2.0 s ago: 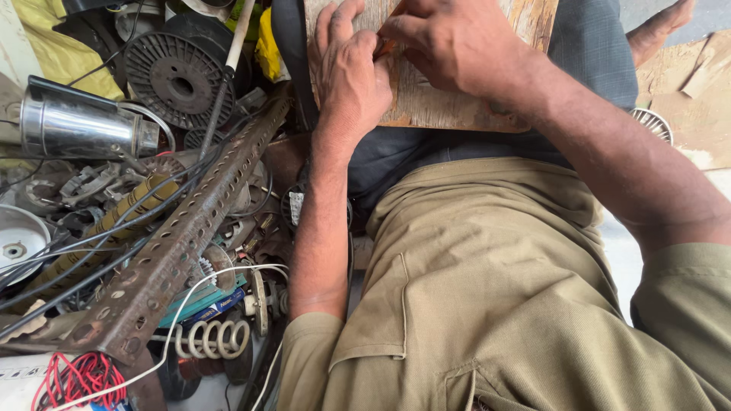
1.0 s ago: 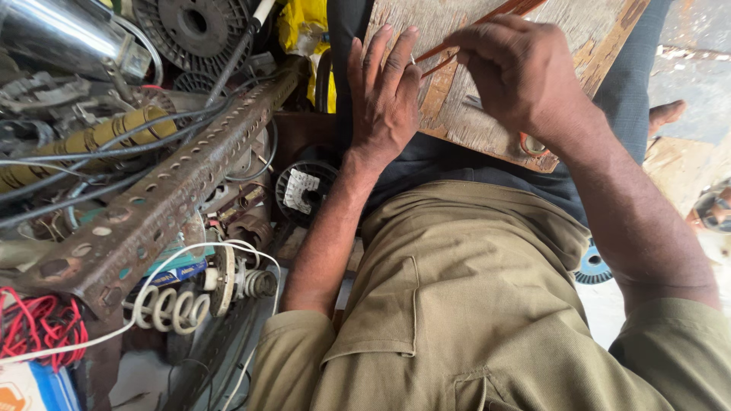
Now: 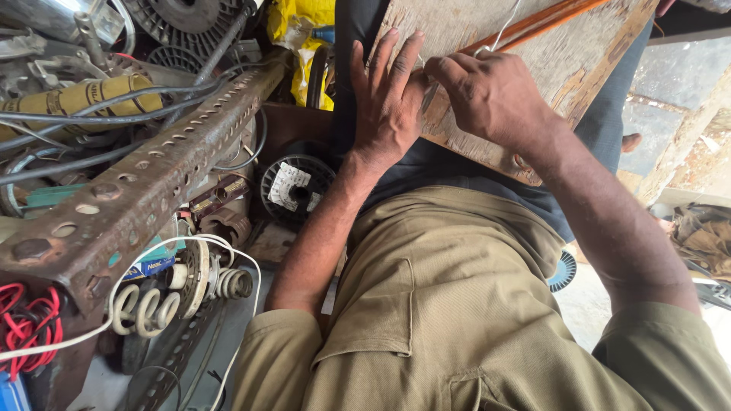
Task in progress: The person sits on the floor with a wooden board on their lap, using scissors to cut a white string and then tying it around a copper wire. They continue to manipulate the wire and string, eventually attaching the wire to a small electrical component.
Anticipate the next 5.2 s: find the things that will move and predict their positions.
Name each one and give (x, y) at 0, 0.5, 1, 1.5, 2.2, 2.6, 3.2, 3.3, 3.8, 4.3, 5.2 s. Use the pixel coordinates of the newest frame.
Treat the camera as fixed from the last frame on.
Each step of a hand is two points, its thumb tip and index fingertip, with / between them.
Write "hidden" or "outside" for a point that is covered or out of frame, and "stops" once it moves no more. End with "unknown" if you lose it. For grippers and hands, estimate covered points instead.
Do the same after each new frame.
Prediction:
white string: (504, 29) (500, 30) (463, 69) (508, 30) (502, 33) (506, 31) (525, 40) stops
copper wire coil: (531, 27) (521, 31) (529, 28) (527, 29) (517, 31) (524, 30) (509, 41) stops
left hand: (424, 81)/(422, 77) (421, 82)/(417, 84) (453, 100)/(440, 85) (421, 77)/(418, 79) (430, 102)/(416, 104) (447, 92)/(427, 96) (446, 96)/(431, 91) (437, 88)/(426, 91) (434, 82)/(437, 73) stops
right hand: (447, 81)/(437, 70) (451, 78)/(435, 70) (458, 76)/(440, 64) (445, 81)/(443, 72) (454, 79)/(435, 70) (450, 80)/(433, 76) (445, 83)/(451, 75) (447, 82)/(448, 72) (449, 82)/(450, 79) (449, 81)/(453, 77) (454, 77)/(454, 73)

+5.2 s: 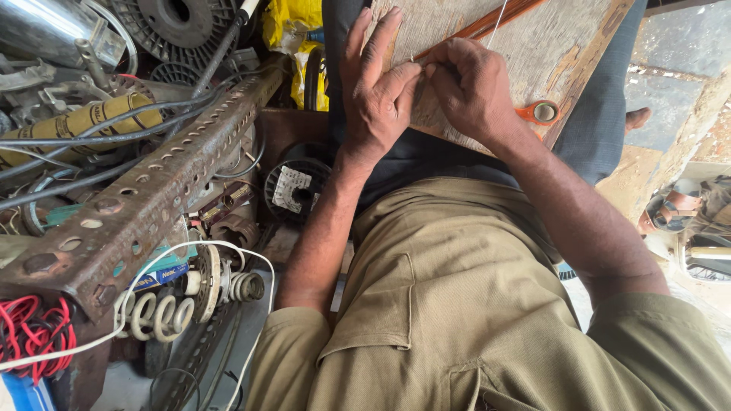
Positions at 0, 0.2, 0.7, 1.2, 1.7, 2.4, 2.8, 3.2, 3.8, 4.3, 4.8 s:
orange-handled scissors: (527, 115) (527, 115) (527, 115) (527, 115) (527, 115) (527, 115) (527, 115) (519, 118) (509, 121) (502, 123) (472, 119)
white string: (498, 23) (496, 26) (509, 23) (502, 28) (496, 34) (499, 31) (507, 46) (446, 50) (519, 9) (480, 45) (492, 42)
copper wire coil: (485, 23) (481, 25) (488, 24) (480, 26) (472, 28) (474, 27) (476, 28) (475, 30) (521, 11) (504, 24) (516, 22)
left hand: (419, 71)/(416, 69) (408, 63)/(402, 68) (416, 81)/(410, 83) (412, 67)/(420, 57) (414, 70)/(413, 63) (416, 65)/(412, 65) (411, 61)/(406, 63) (413, 76)/(407, 63) (420, 77)/(417, 75) (420, 71)/(416, 71) (426, 69)/(425, 72)
right hand: (435, 68)/(435, 64) (431, 75)/(436, 70) (428, 70)/(425, 67) (429, 70)/(430, 60) (431, 66)/(433, 60) (437, 73)/(441, 66) (439, 98)/(437, 90) (463, 70)/(458, 66) (462, 105)/(465, 71) (520, 145)/(506, 119) (468, 136)/(469, 110)

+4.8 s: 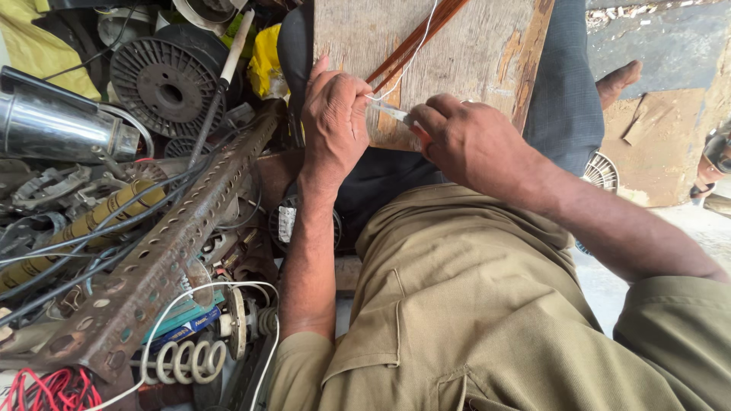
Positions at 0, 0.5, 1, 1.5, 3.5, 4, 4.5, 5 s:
orange-handled scissors: (416, 124) (395, 121) (391, 133) (469, 130) (481, 133) stops
white string: (418, 48) (421, 41) (435, 8) (408, 17) hidden outside outside outside
copper wire coil: (432, 25) (440, 17) outside outside (454, 8) (430, 32) (424, 25) (419, 33)
left hand: (366, 89)/(364, 93) (367, 95)/(372, 96) (381, 92)/(382, 94) (371, 78)/(367, 75) (505, 20)/outside outside outside outside
right hand: (420, 140)/(414, 116) (401, 139)/(399, 115) (396, 148)/(392, 102) (471, 149)/(473, 137) unknown

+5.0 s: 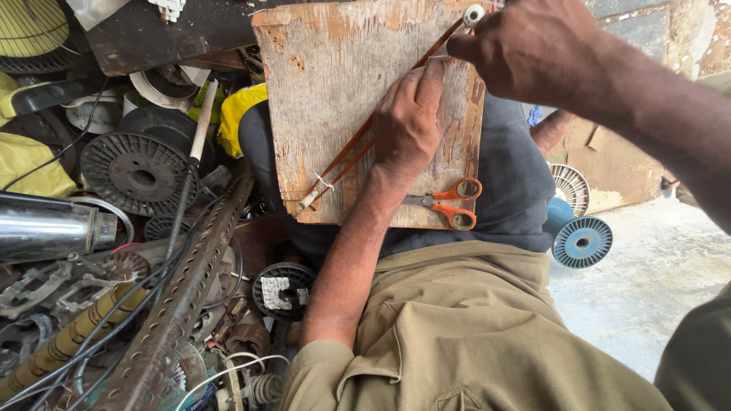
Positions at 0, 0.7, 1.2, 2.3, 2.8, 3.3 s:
copper wire coil: (365, 134) (371, 129) (370, 120) (386, 111) (383, 125) (377, 124)
left hand: (438, 83)/(437, 60) (437, 92)/(434, 62) (320, 198)/(313, 187) (410, 127)/(398, 98) (438, 68)/(434, 48) (439, 72)/(437, 67)
right hand: (471, 48)/(453, 47) (483, 35)/(447, 35) (477, 54)/(440, 56) (443, 89)/(428, 94) (491, 48)/(483, 58) (464, 34)/(454, 30)

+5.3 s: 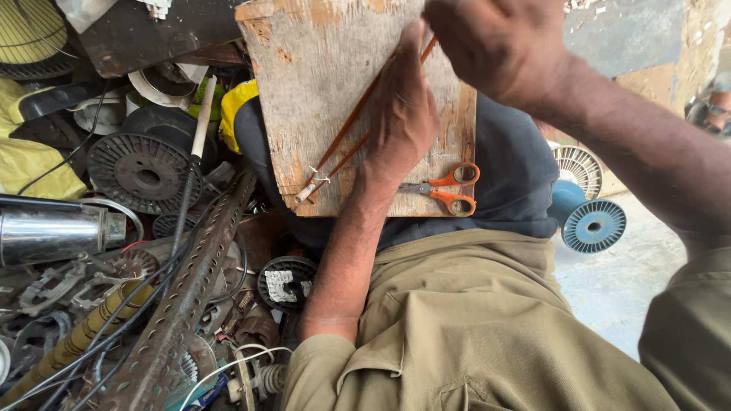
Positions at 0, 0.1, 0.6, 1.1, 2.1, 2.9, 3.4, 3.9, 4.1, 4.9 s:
white string: hidden (423, 21) (449, 4) outside (487, 2) (481, 0) (473, 3) (424, 46) (399, 68) (388, 53)
copper wire coil: (368, 103) (371, 99) (369, 103) (369, 93) (380, 94) (373, 92) (356, 109) (371, 100) stops
left hand: (425, 77)/(411, 23) (426, 81)/(411, 25) (431, 81)/(425, 75) (421, 81)/(414, 61) (433, 72)/(427, 64) (441, 53)/(429, 35) (425, 69)/(410, 45) (415, 90)/(404, 63) (400, 123)/(382, 96) (390, 114)/(379, 96)

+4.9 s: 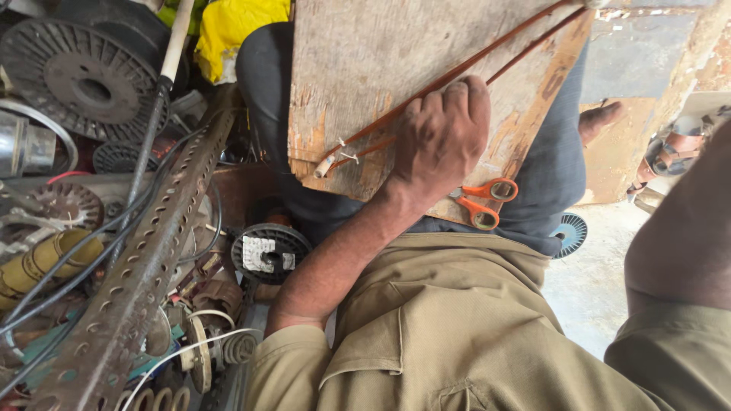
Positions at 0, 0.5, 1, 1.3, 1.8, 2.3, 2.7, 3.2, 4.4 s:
white string: (516, 27) (518, 10) (518, 38) (532, 34) (559, 26) (588, 18) (584, 29) (580, 27) (579, 22)
copper wire coil: (451, 78) (441, 68) (425, 86) (434, 89) (433, 86) (433, 86) (437, 92) (441, 94) (438, 101)
left hand: (470, 100)/(467, 75) (488, 85)/(489, 47) (503, 76)/(506, 41) (533, 88)/(530, 66) (545, 74)/(527, 63) (557, 46)/(550, 39) (561, 44)/(557, 35) (573, 45)/(566, 37) (566, 24)/outside
right hand: (654, 41)/(677, 29) (532, 50)/(519, 39) (573, 43)/(537, 43) (579, 47)/(558, 43) (564, 45)/(534, 37) (625, 30)/(632, 43) (626, 28)/(637, 18) (592, 31)/(580, 43) (572, 37)/(581, 29)

